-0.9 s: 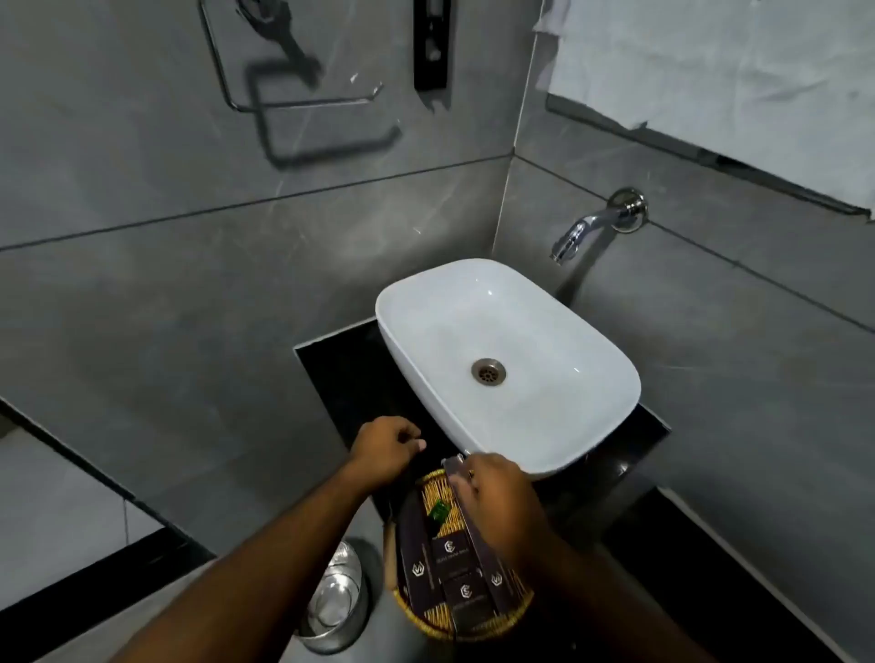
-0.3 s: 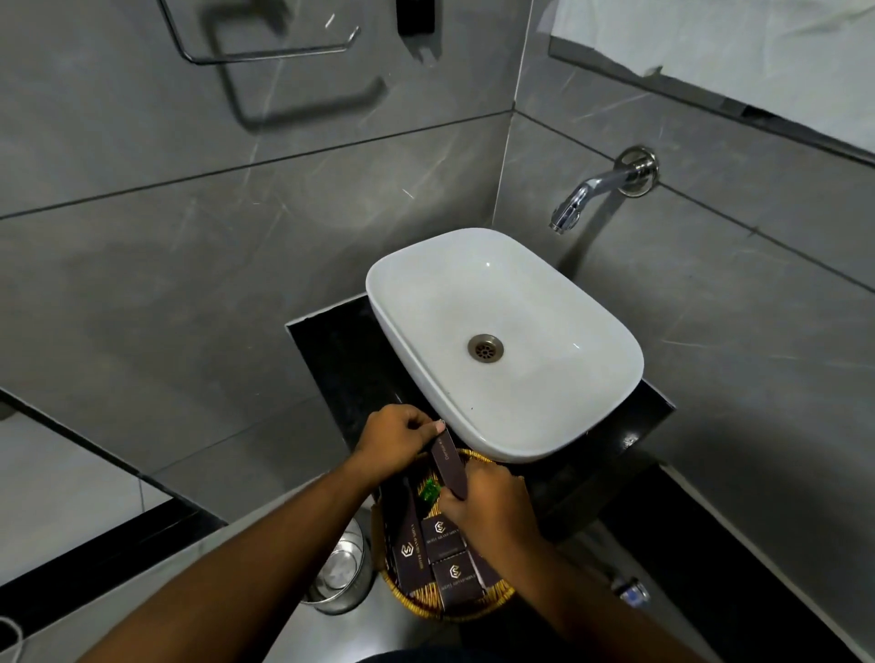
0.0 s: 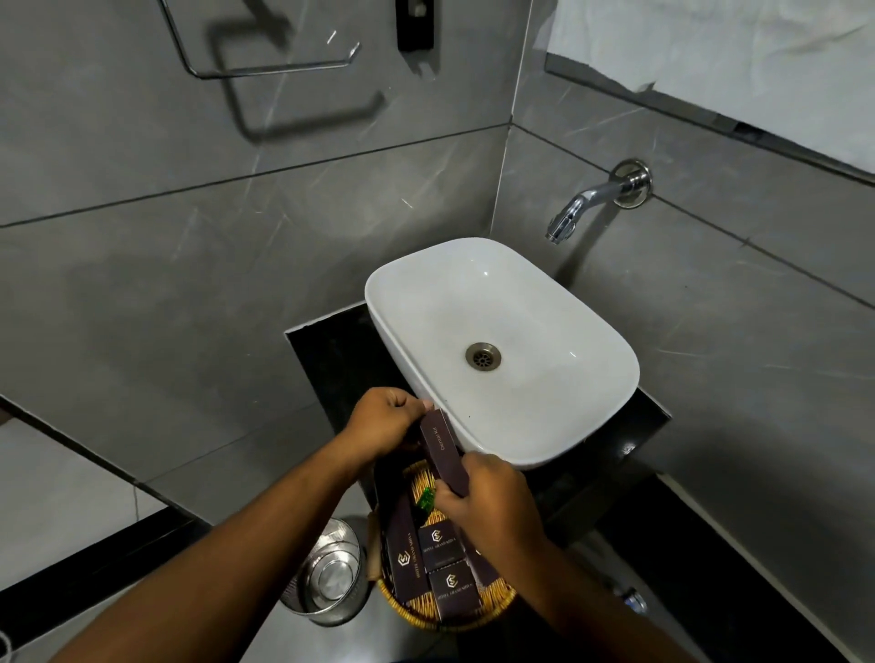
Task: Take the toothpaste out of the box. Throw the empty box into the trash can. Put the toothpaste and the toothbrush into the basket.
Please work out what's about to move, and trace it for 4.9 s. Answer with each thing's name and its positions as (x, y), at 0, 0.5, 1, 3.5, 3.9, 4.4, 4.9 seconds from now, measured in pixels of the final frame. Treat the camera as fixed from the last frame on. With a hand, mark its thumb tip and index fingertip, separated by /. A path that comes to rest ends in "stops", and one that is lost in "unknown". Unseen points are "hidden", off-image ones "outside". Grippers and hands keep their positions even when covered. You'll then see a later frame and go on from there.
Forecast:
long dark brown toothpaste box: (458, 489) (445, 459) (435, 461) (322, 567) (324, 559) (328, 545) (328, 545)
small blue toothpaste tube: hidden hidden hidden (446, 516) (438, 486) (467, 480) (501, 474)
white toothbrush: hidden hidden hidden (441, 542) (428, 525) (466, 533) (471, 516)
left hand: (431, 400)/(422, 427) (446, 423)/(441, 439) (461, 438)/(459, 432) (328, 559)/(317, 552) (321, 499)/(328, 486) (479, 538)/(483, 540) (486, 512)/(480, 528)
right hand: (436, 480)/(459, 476) (437, 448)/(449, 448) (469, 393)/(468, 391) (422, 480)/(434, 479) (408, 443)/(424, 453) (431, 414)/(465, 443) (473, 398)/(498, 429)

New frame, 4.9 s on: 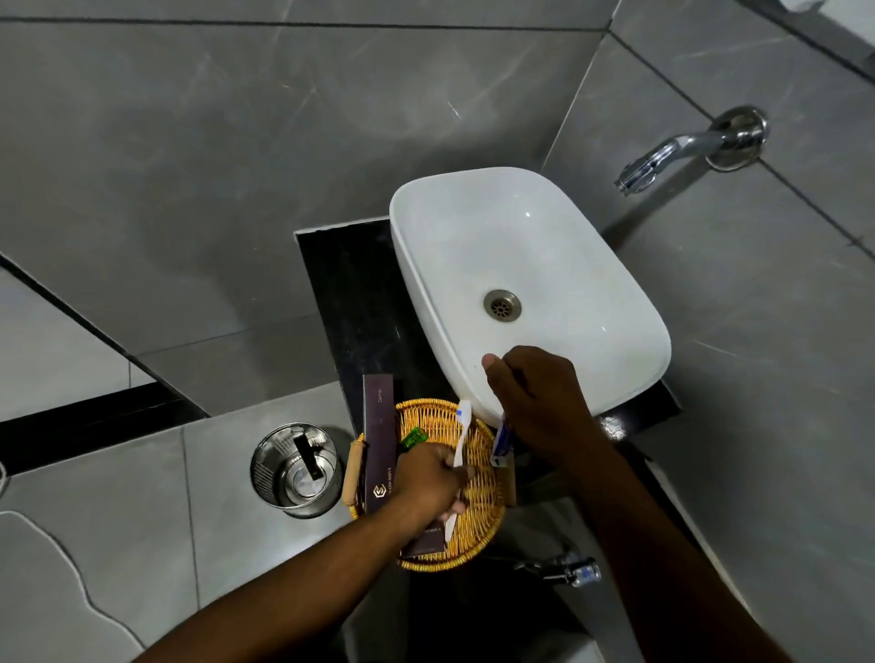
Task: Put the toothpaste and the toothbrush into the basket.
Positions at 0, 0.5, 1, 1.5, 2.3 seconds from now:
small blue toothpaste tube: (502, 439) (498, 445) (496, 452) (475, 464) hidden
white toothbrush: (457, 469) (445, 469) (450, 479) (442, 487) (442, 487)
left hand: (472, 467)/(463, 481) (462, 447)/(471, 458) (448, 446)/(451, 454) (475, 483)/(477, 500) (419, 435)/(420, 446)
right hand: (491, 352)/(509, 391) (484, 361)/(512, 403) (477, 376)/(508, 416) (455, 405)/(486, 442) (457, 457)/(458, 457)

